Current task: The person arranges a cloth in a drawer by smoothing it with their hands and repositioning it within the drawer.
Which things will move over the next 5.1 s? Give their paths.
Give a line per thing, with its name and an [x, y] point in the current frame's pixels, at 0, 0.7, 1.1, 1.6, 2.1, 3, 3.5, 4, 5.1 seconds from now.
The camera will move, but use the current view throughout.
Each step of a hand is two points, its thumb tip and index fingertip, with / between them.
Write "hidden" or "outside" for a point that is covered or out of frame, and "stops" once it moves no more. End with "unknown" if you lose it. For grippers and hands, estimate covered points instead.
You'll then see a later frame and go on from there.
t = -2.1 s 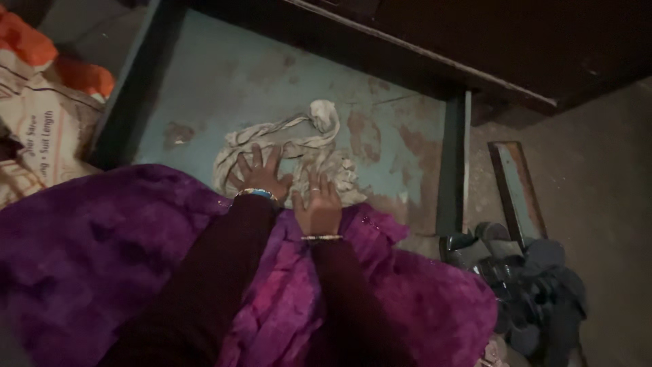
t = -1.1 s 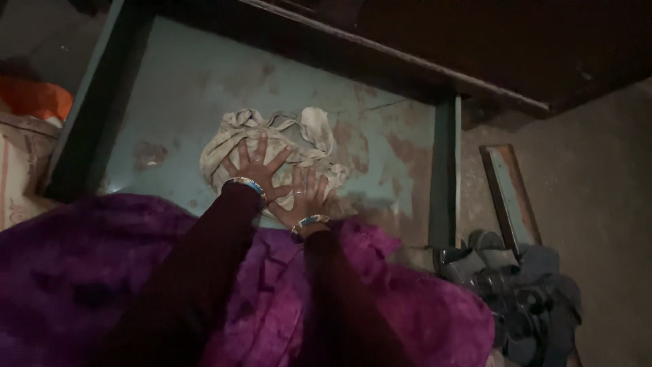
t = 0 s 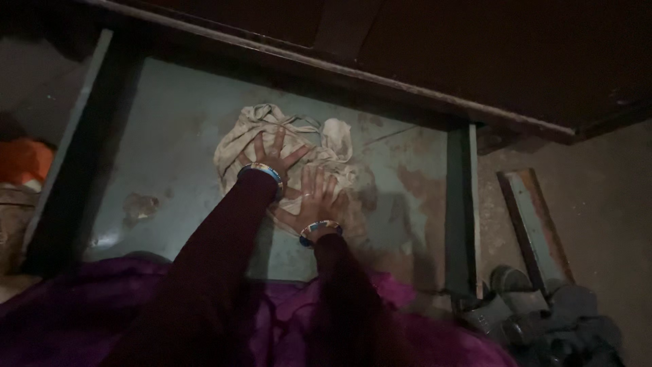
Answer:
off-white cloth rag: [288, 163] [290, 163] [291, 164] [292, 164] [291, 164] [290, 171] [291, 200] [294, 205] [313, 166]
left hand: [298, 200]/[307, 147] [301, 200]/[307, 146] [301, 201]/[307, 145] [302, 200]/[305, 144] [301, 199]/[306, 144] [300, 190]/[295, 157] [294, 228]/[285, 195] [293, 229]/[284, 197] [320, 178]/[322, 155]
right hand: [272, 214]/[308, 168] [275, 212]/[309, 165] [272, 212]/[310, 166] [277, 213]/[311, 165] [275, 212]/[310, 166] [284, 220]/[314, 177] [286, 256]/[315, 211] [298, 243]/[326, 215] [304, 201]/[325, 168]

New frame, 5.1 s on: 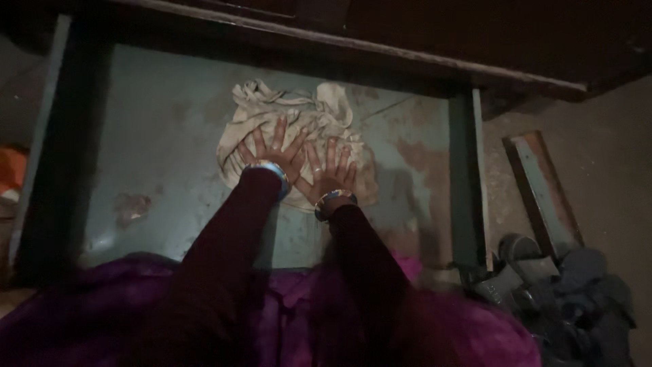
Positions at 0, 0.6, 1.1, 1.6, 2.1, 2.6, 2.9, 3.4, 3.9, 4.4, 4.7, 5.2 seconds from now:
off-white cloth rag: [296, 143] [297, 142] [289, 178] [293, 192] [293, 171] [296, 147] [293, 143] [287, 177] [284, 197] [288, 183] [291, 174] [293, 148]
left hand: [304, 155]/[304, 130] [306, 164]/[302, 132] [298, 215]/[292, 186] [274, 213]/[275, 199] [291, 199]/[282, 168] [294, 164]/[286, 135] [294, 164]/[280, 133] [291, 213]/[271, 177] [293, 230]/[277, 201] [295, 213]/[288, 185] [298, 202]/[290, 173] [303, 173]/[298, 142]
right hand: [290, 180]/[309, 144] [296, 182]/[319, 145] [289, 230]/[311, 188] [288, 239]/[289, 196] [290, 208]/[294, 178] [290, 176]/[297, 146] [290, 177]/[296, 146] [286, 224]/[294, 186] [289, 249]/[300, 214] [291, 227]/[300, 193] [293, 215]/[301, 181] [295, 190]/[307, 158]

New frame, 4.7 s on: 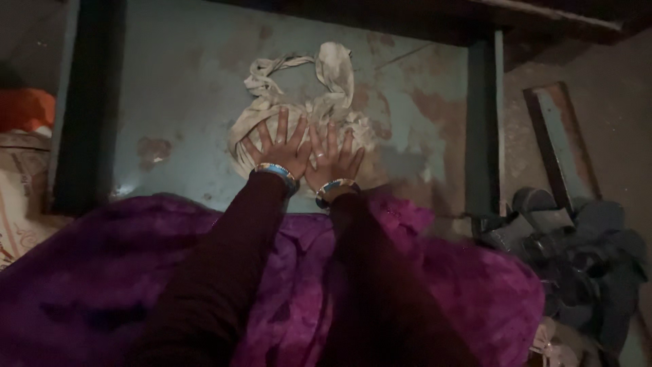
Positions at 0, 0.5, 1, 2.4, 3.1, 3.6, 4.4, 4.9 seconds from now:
off-white cloth rag: [303, 118] [305, 93] [300, 102] [299, 118] [304, 79] [303, 65] [305, 62] [306, 121]
left hand: [309, 145]/[302, 118] [315, 116]/[310, 87] [309, 135]/[302, 104] [307, 147]/[302, 115] [310, 89]/[306, 57] [309, 64]/[306, 34] [314, 88]/[305, 55] [316, 164]/[306, 129]
right hand: [304, 159]/[312, 126] [307, 136]/[319, 104] [304, 150]/[315, 115] [302, 166]/[312, 124] [302, 110]/[315, 71] [297, 82]/[314, 47] [311, 109]/[323, 68] [308, 178]/[322, 138]

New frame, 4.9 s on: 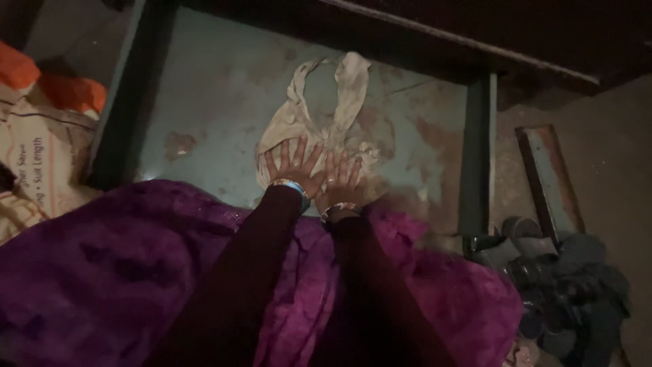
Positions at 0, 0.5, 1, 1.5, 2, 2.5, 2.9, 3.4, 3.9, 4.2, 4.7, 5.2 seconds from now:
off-white cloth rag: [319, 138] [316, 151] [320, 140] [326, 125] [326, 123] [316, 139] [318, 154] [314, 154] [316, 143] [317, 136] [322, 126] [324, 122]
left hand: [325, 174]/[318, 144] [320, 185]/[313, 160] [324, 166]/[321, 146] [332, 147]/[329, 125] [333, 140]/[327, 118] [325, 172]/[317, 145] [320, 192]/[313, 167] [317, 185]/[317, 161] [320, 171]/[320, 147] [322, 159]/[322, 138] [326, 144]/[325, 122] [323, 143]/[321, 120]
right hand: [316, 187]/[331, 154] [314, 198]/[328, 164] [314, 181]/[330, 151] [320, 166]/[337, 132] [321, 157]/[338, 127] [315, 185]/[331, 155] [310, 199]/[332, 172] [311, 193]/[330, 164] [313, 184]/[330, 155] [316, 174]/[333, 145] [319, 161]/[336, 132] [319, 158]/[337, 131]

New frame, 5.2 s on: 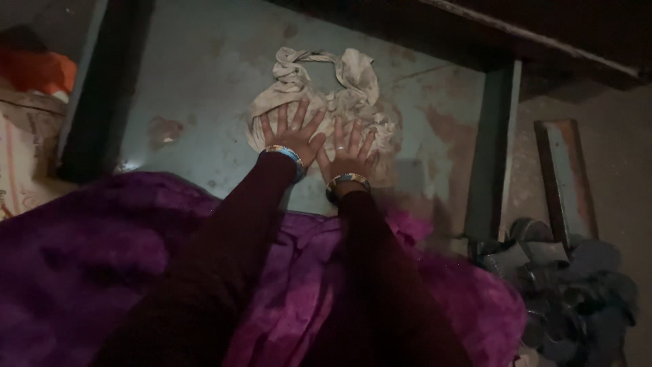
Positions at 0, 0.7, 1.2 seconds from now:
off-white cloth rag: [325, 110] [308, 142] [310, 141]
left hand: [323, 135]/[322, 108] [314, 187]/[305, 153] [314, 184]/[306, 151]
right hand: [316, 150]/[339, 120] [309, 194]/[331, 163] [310, 191]/[328, 159]

